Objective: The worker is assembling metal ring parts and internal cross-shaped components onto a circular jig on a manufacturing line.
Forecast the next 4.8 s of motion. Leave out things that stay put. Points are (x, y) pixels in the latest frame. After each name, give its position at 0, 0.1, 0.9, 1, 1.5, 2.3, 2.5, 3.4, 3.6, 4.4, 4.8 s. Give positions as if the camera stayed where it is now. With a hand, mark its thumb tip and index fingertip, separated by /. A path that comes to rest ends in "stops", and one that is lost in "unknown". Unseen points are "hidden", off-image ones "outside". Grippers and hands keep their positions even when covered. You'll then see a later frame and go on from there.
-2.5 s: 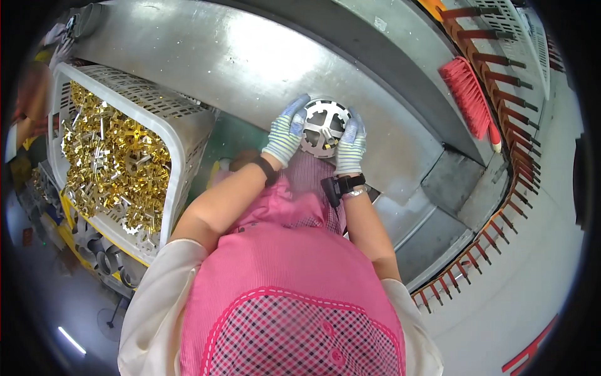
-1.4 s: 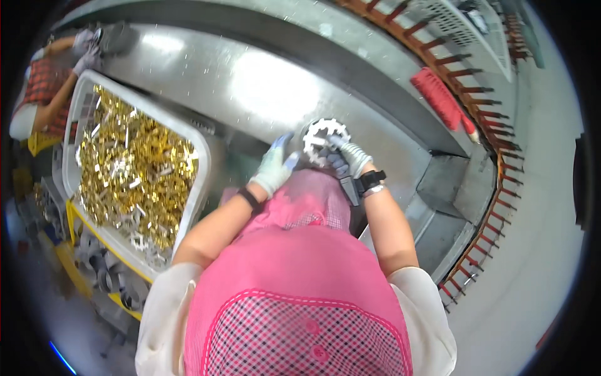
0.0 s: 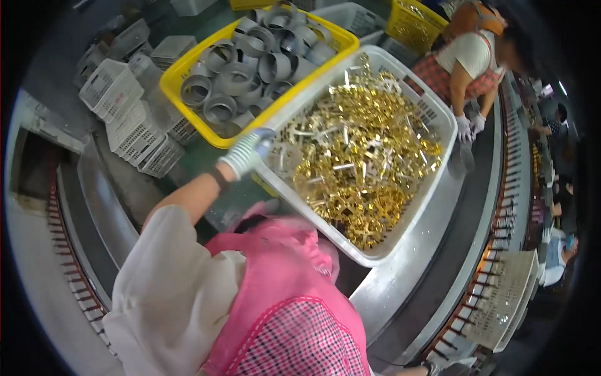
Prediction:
gray ring with fitted spoked metal disc: (457, 370) (452, 372) (487, 306) (487, 306) (487, 306) hidden hidden hidden hidden hidden hidden
gray cylindrical ring: (235, 79) (235, 79) (234, 73) (231, 76) (385, 164) (382, 290) (378, 290) (362, 300) stops
notched metal disc with cross spokes: hidden hidden (336, 187) (342, 179) (375, 279) (353, 291) (357, 282) (343, 292) stops
left hand: (265, 143)/(271, 134) (246, 134)/(251, 125) (228, 92)/(228, 84) (227, 93)/(226, 89) (348, 161)/(354, 156) (363, 276)/(369, 274) (366, 273)/(371, 269) (353, 284)/(359, 283) (353, 282)/(358, 282) (361, 286)/(359, 282) (362, 286)/(359, 283)
right hand: (437, 363)/(438, 366) (438, 360)/(438, 363) (330, 188)/(335, 187) (343, 186)/(345, 187) (384, 293)/(384, 287) (360, 304)/(360, 298) (360, 294)/(360, 291) (347, 306)/(346, 302) (347, 306)/(346, 301) (351, 305)/(351, 299) (348, 302)/(348, 296)

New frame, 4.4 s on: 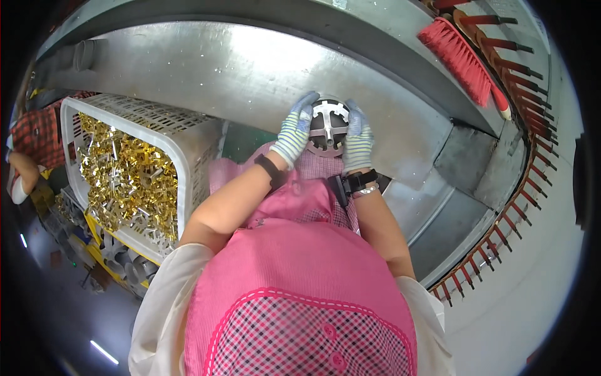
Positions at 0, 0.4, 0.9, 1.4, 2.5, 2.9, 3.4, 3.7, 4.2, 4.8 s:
gray cylindrical ring: (328, 122) (327, 124) (327, 128) (325, 131) (326, 135) (320, 138) (328, 126) (335, 124) (330, 128) (321, 125)
notched metal disc with cross spokes: (328, 127) (327, 128) (327, 133) (325, 135) (326, 138) (320, 139) (333, 126) (341, 124) (333, 130) (322, 130)
left hand: (310, 106)/(313, 94) (310, 105)/(314, 94) (327, 109)/(329, 101) (327, 112)/(334, 106) (306, 124)/(308, 108) (291, 130)/(295, 117) (326, 358)/(332, 343) (330, 365)/(335, 348) (311, 131)/(303, 110) (289, 113)/(294, 102)
right hand: (354, 111)/(347, 103) (351, 112)/(343, 105) (349, 118)/(342, 111) (348, 116)/(340, 106) (348, 104)/(343, 102) (324, 146)/(322, 131) (329, 132)/(331, 121) (337, 128)/(342, 118) (329, 132)/(332, 119) (322, 132)/(328, 127)

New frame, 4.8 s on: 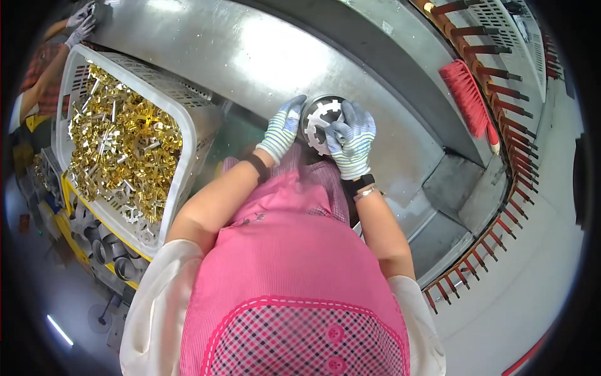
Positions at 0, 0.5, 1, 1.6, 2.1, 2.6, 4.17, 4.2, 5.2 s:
gray cylindrical ring: (327, 123) (327, 125) (329, 125) (336, 127) (339, 129) stops
notched metal disc with cross spokes: (329, 127) (327, 128) (327, 130) (335, 134) stops
left hand: (299, 108)/(302, 100) (304, 111)/(310, 102) (311, 115)/(313, 104) (315, 118)/(319, 106) (318, 119)/(324, 108) (310, 133)/(307, 115) (323, 114)/(327, 104) (323, 114)/(328, 106) (322, 106)/(325, 98)
right hand: (327, 130)/(336, 125) (325, 132)/(333, 127) (325, 134)/(334, 127) (327, 139)/(342, 118) (333, 141)/(338, 129) (336, 145)/(340, 132) (357, 136)/(359, 125) (367, 134)/(362, 125) (367, 121)/(353, 113)

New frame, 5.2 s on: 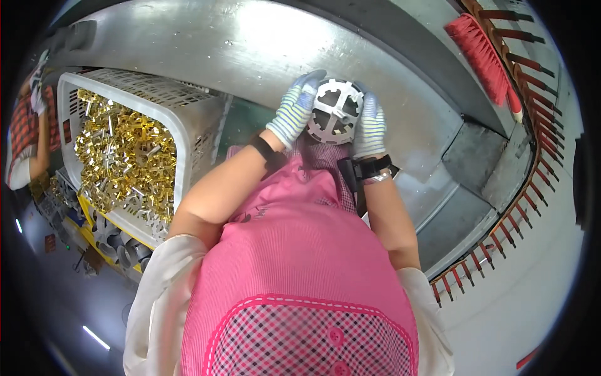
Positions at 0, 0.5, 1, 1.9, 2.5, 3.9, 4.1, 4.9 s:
gray cylindrical ring: (334, 113) (235, 256) (155, 275) hidden hidden (37, 258) (37, 258) hidden
notched metal disc with cross spokes: (335, 112) (310, 150) (216, 188) hidden hidden hidden hidden hidden
gray cylindrical ring: hidden hidden hidden hidden (148, 265) (138, 265) (120, 265) (249, 151)
notched metal disc with cross spokes: hidden hidden hidden hidden hidden (152, 237) (154, 227) (348, 178)
left hand: (315, 82)/(320, 72) (274, 173)/(241, 57) (201, 232)/(129, 121) (171, 209)/(145, 185) (167, 247)/(161, 243) (144, 272)/(136, 271) (127, 276)/(115, 268) (217, 171)/(207, 163)
right hand: (369, 92)/(354, 84) (424, 125)/(388, 56) (241, 194)/(234, 200) (512, 48)/(525, 50) outside (159, 238)/(156, 237) (157, 229)/(151, 221) (362, 185)/(363, 175)

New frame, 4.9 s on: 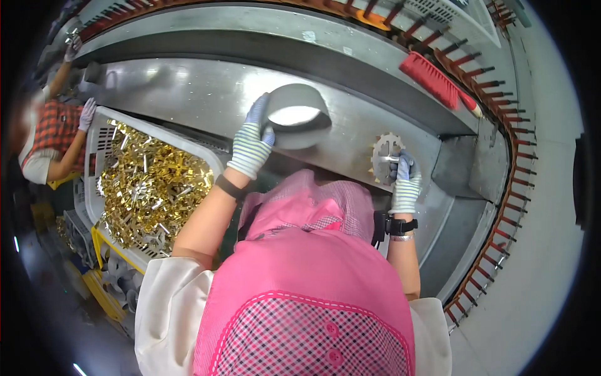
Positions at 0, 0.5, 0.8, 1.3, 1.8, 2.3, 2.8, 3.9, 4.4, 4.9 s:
gray cylindrical ring: (297, 117) (317, 132) (329, 153) (324, 156) (328, 152) (328, 151) (329, 148) (332, 149) (329, 137) outside
notched metal disc with cross spokes: (388, 158) (384, 163) (359, 157) (335, 158) (334, 161) (332, 162) (332, 161) (338, 167) (333, 155) hidden
left hand: (268, 124)/(266, 97) (306, 162)/(300, 126) (312, 173)/(320, 164) (308, 160)/(304, 152) (316, 170)/(311, 155) (314, 170)/(308, 156) (314, 166)/(310, 155) (314, 154)/(316, 150) (274, 152)/(277, 143) (216, 211)/(218, 200)
right hand: (402, 157)/(400, 152) (398, 159)/(396, 155) (369, 154)/(369, 149) (334, 164)/(336, 154) (333, 165)/(334, 156) (332, 167)/(334, 156) (333, 165)/(335, 156) (361, 153)/(355, 152) (339, 146)/(330, 165) (415, 36)/(422, 32)

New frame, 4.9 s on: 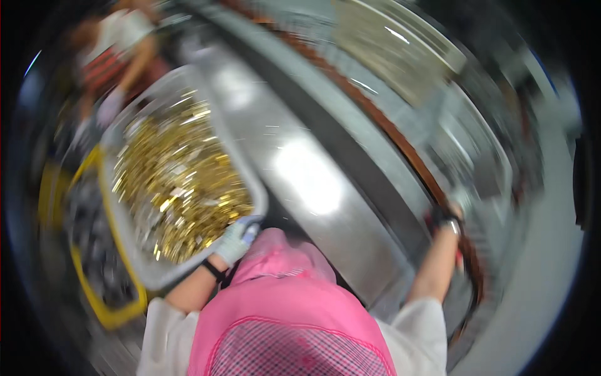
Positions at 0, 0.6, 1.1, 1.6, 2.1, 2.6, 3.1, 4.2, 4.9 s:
gray cylindrical ring: (449, 155) (392, 132) (273, 102) (273, 102) hidden hidden hidden hidden hidden
gray cylindrical ring: hidden hidden (100, 262) (130, 220) (252, 191) (279, 195) (296, 194) (286, 209) (285, 217)
notched metal disc with cross spokes: hidden hidden (183, 191) (232, 194) (320, 248) (315, 242) (314, 241) (286, 215) (285, 216)
left hand: (258, 224)/(262, 216) (122, 257)/(121, 254) (109, 270)/(110, 270) (110, 216)/(110, 213) (253, 192)/(256, 195) (264, 187)/(262, 185) (288, 209)/(290, 205) (277, 204)/(280, 199) (278, 203)/(280, 199)
right hand: (458, 194)/(464, 192) (422, 142)/(431, 132) (183, 202)/(181, 187) (237, 196)/(250, 183) (325, 252)/(333, 254) (322, 245)/(328, 247) (323, 244)/(328, 246) (300, 216)/(306, 213) (300, 217)/(304, 215)

